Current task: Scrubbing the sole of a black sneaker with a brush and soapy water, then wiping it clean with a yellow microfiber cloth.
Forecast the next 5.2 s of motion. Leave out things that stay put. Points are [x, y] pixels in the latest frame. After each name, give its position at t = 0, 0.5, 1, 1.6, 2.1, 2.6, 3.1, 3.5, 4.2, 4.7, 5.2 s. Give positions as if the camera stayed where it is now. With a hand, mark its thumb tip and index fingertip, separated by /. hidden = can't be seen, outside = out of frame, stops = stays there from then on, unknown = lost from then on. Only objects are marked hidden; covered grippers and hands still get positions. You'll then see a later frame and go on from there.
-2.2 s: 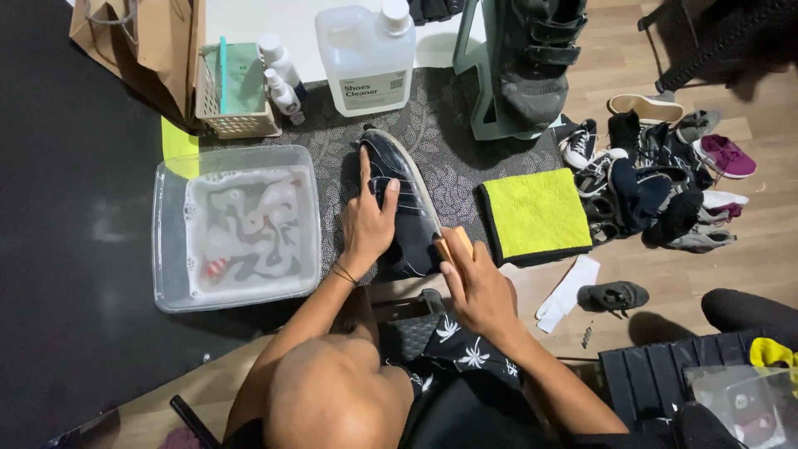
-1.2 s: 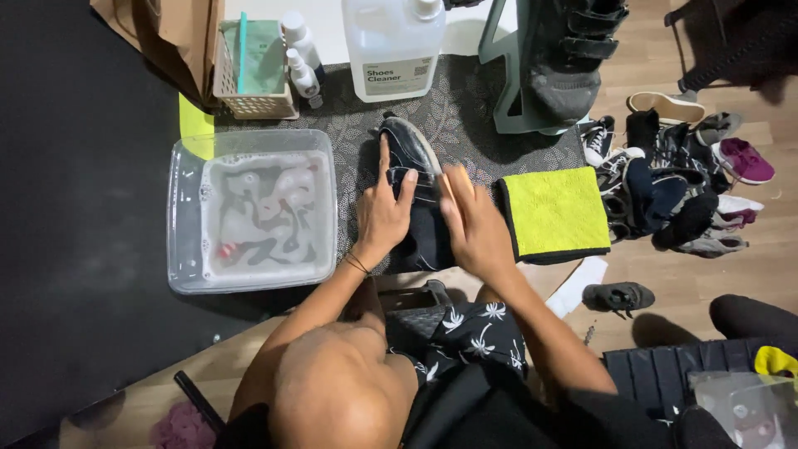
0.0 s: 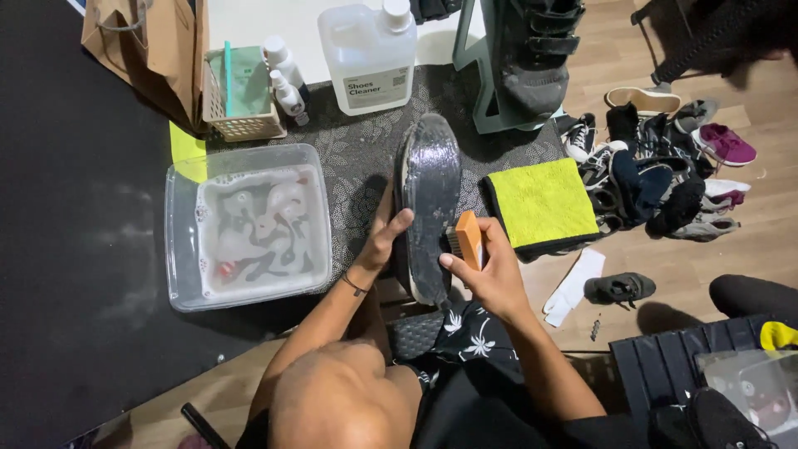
black sneaker: [429, 208] [412, 229] [329, 211] [332, 207] [394, 237] [415, 232] [429, 240] [432, 238] [440, 254] [445, 250] [446, 251]
wooden scrub brush: [468, 241] [470, 230] [432, 190] [441, 168] [414, 190] [444, 304] [483, 238] [337, 144] [244, 179] [277, 216] [278, 205]
left hand: [405, 220]/[403, 166] [403, 216]/[397, 163] [286, 210]/[333, 165] [264, 190]/[319, 155] [348, 192]/[392, 186] [376, 193]/[407, 180] [412, 200]/[433, 189] [423, 201]/[439, 194] [433, 205]/[446, 185] [434, 216]/[442, 192] [434, 220]/[442, 194]
right hand: [443, 261]/[464, 231] [470, 222]/[460, 201] [428, 208]/[438, 169] [445, 187]/[442, 139] [410, 220]/[397, 183] [440, 325]/[425, 302] [498, 254]/[482, 189] [339, 139]/[326, 94] [252, 202]/[236, 166] [302, 213]/[268, 200] [291, 210]/[283, 202]

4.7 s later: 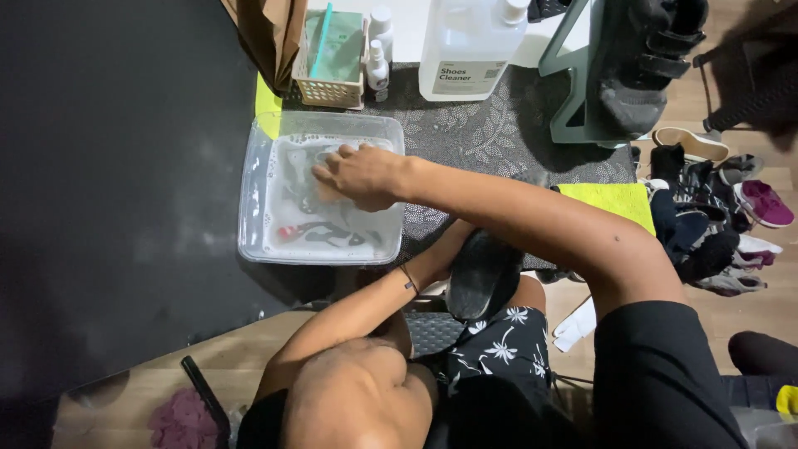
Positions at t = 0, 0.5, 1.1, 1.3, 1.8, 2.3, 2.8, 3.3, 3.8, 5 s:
wooden scrub brush: [329, 187] [333, 177] [312, 173] [313, 177] [319, 171] [313, 177] [296, 141] [334, 148] [356, 84] [379, 129]
left hand: [487, 219]/[497, 198] [486, 223]/[495, 200] [489, 223]/[497, 199] [489, 225]/[497, 200] [490, 226]/[499, 200] [491, 227]/[498, 199] [494, 224]/[500, 193] [495, 219]/[500, 193] [498, 216]/[506, 191] [518, 210]/[512, 187]
right hand: [355, 190]/[322, 169] [345, 184]/[336, 175] [345, 172]/[315, 158] [320, 183]/[327, 165] [331, 172]/[326, 164] [327, 177]/[309, 167] [292, 173]/[289, 132] [323, 129]/[330, 102] [366, 75]/[368, 53] [403, 102]/[392, 93]

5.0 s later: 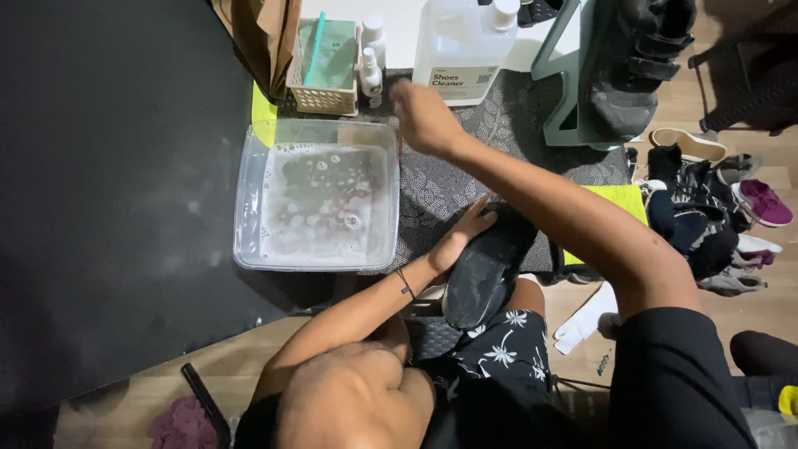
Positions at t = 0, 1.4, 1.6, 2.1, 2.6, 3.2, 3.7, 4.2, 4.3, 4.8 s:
black sneaker: [491, 259] [493, 257] [492, 256] [490, 257] [493, 253] [467, 220] [462, 216] [464, 220] stops
red and white toothbrush: hidden [367, 132] [383, 135] [380, 136] [407, 128] [508, 155] [506, 227] [497, 194] [499, 212] [505, 216]
left hand: [512, 209]/[507, 187] [489, 219]/[493, 196] [489, 219]/[493, 197] [490, 220]/[500, 196] [490, 218]/[504, 194] [454, 176]/[444, 147] [449, 179]/[440, 145] [450, 181]/[444, 149] stops
right hand: [398, 105]/[387, 97] [385, 123]/[387, 116] [399, 123]/[411, 124] [391, 124]/[399, 121] [410, 113]/[418, 112] [538, 171]/[524, 156] [530, 244]/[509, 222] [517, 214]/[503, 190] [522, 235]/[506, 209] [521, 242]/[511, 217]

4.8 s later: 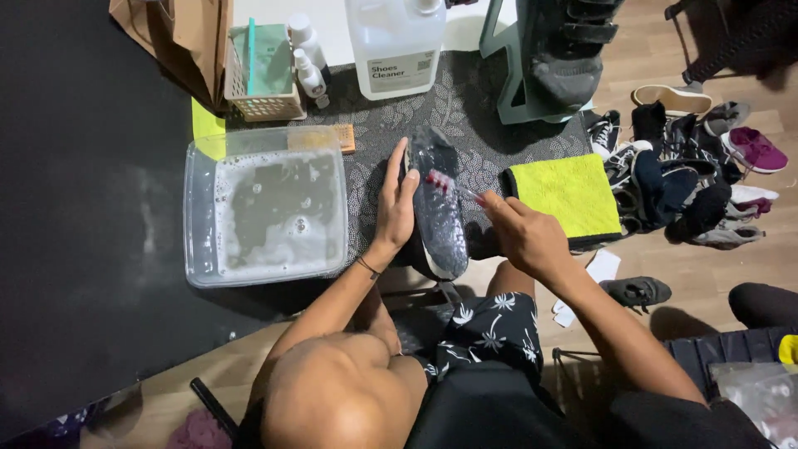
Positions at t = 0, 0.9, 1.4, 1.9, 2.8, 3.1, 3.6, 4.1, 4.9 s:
red and white toothbrush: [475, 197] [486, 212] [477, 234] [469, 211] [468, 191] [460, 167] [458, 162] [457, 162] [471, 196]
left hand: [417, 169]/[407, 134] [431, 174]/[405, 139] [432, 176]/[410, 143] [429, 177]/[408, 144] [433, 181]/[412, 147] [433, 181]/[414, 148] [434, 180]/[414, 148] [431, 185]/[412, 149] [422, 179]/[411, 149]
right hand: [495, 221]/[481, 197] [497, 237]/[486, 212] [489, 260]/[479, 224] [482, 246]/[473, 209] [483, 221]/[469, 183] [477, 197]/[464, 163] [476, 193]/[464, 157] [470, 189]/[458, 160] [483, 215]/[471, 193]

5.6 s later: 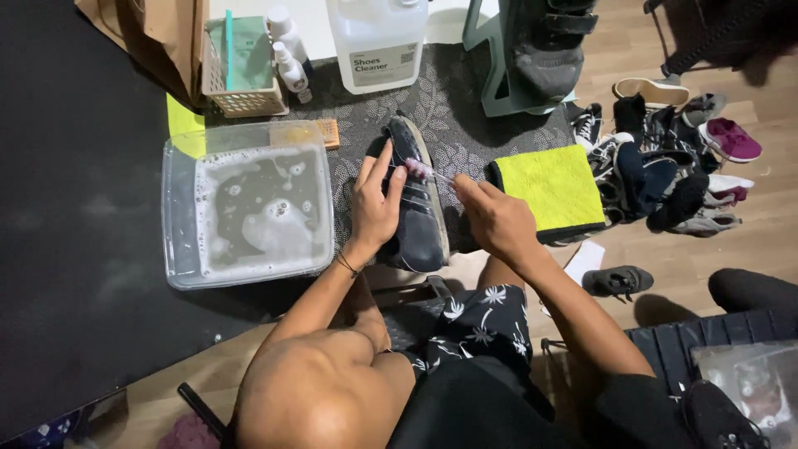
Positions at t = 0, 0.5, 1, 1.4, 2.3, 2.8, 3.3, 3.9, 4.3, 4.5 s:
black sneaker: [415, 195] [416, 195] [413, 194] [414, 193] [407, 165] [405, 165] stops
red and white toothbrush: [451, 183] [476, 233] [475, 265] [466, 204] [478, 203] [471, 240] [471, 234] [441, 170] [446, 185] [417, 140]
left hand: [404, 170]/[394, 140] [403, 168]/[394, 140] [404, 169]/[392, 141] [404, 170]/[393, 142] [383, 136]/[370, 106] [398, 138]/[358, 110] [395, 140]/[353, 112] [397, 142]/[363, 118] [394, 143]/[365, 125] [394, 147]/[367, 128]
right hand: [467, 204]/[455, 184] [486, 244]/[473, 224] [492, 284]/[479, 260] [475, 224]/[467, 202] [487, 231]/[480, 195] [483, 268]/[468, 234] [481, 259]/[465, 225] [454, 198]/[439, 167] [459, 209]/[443, 178] [423, 161]/[411, 134]

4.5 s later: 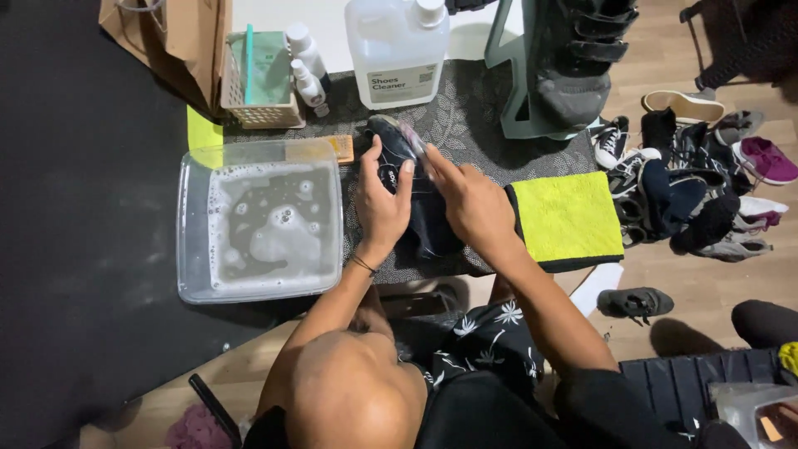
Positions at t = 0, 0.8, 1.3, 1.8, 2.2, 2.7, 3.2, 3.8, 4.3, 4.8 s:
black sneaker: [414, 187] [414, 187] [420, 189] [427, 181] [431, 185] stops
red and white toothbrush: [433, 160] [481, 253] [434, 154] [457, 206] [453, 214] [458, 226] [470, 212] [484, 230] [481, 183] [520, 279]
left hand: [410, 166]/[383, 146] [407, 164]/[378, 142] [387, 163]/[386, 137] [396, 167]/[399, 145] [402, 170]/[409, 151] [401, 169]/[408, 147] [400, 169]/[406, 149] [398, 168]/[407, 151] [399, 168]/[409, 150] [409, 193]/[401, 160]
right hand: [438, 181]/[427, 154] [498, 285]/[478, 245] [447, 180]/[432, 152] [478, 227]/[452, 201] [491, 234]/[454, 206] [496, 245]/[460, 219] [499, 237]/[468, 209] [506, 250]/[479, 225] [502, 212]/[480, 184] [528, 301]/[524, 273]

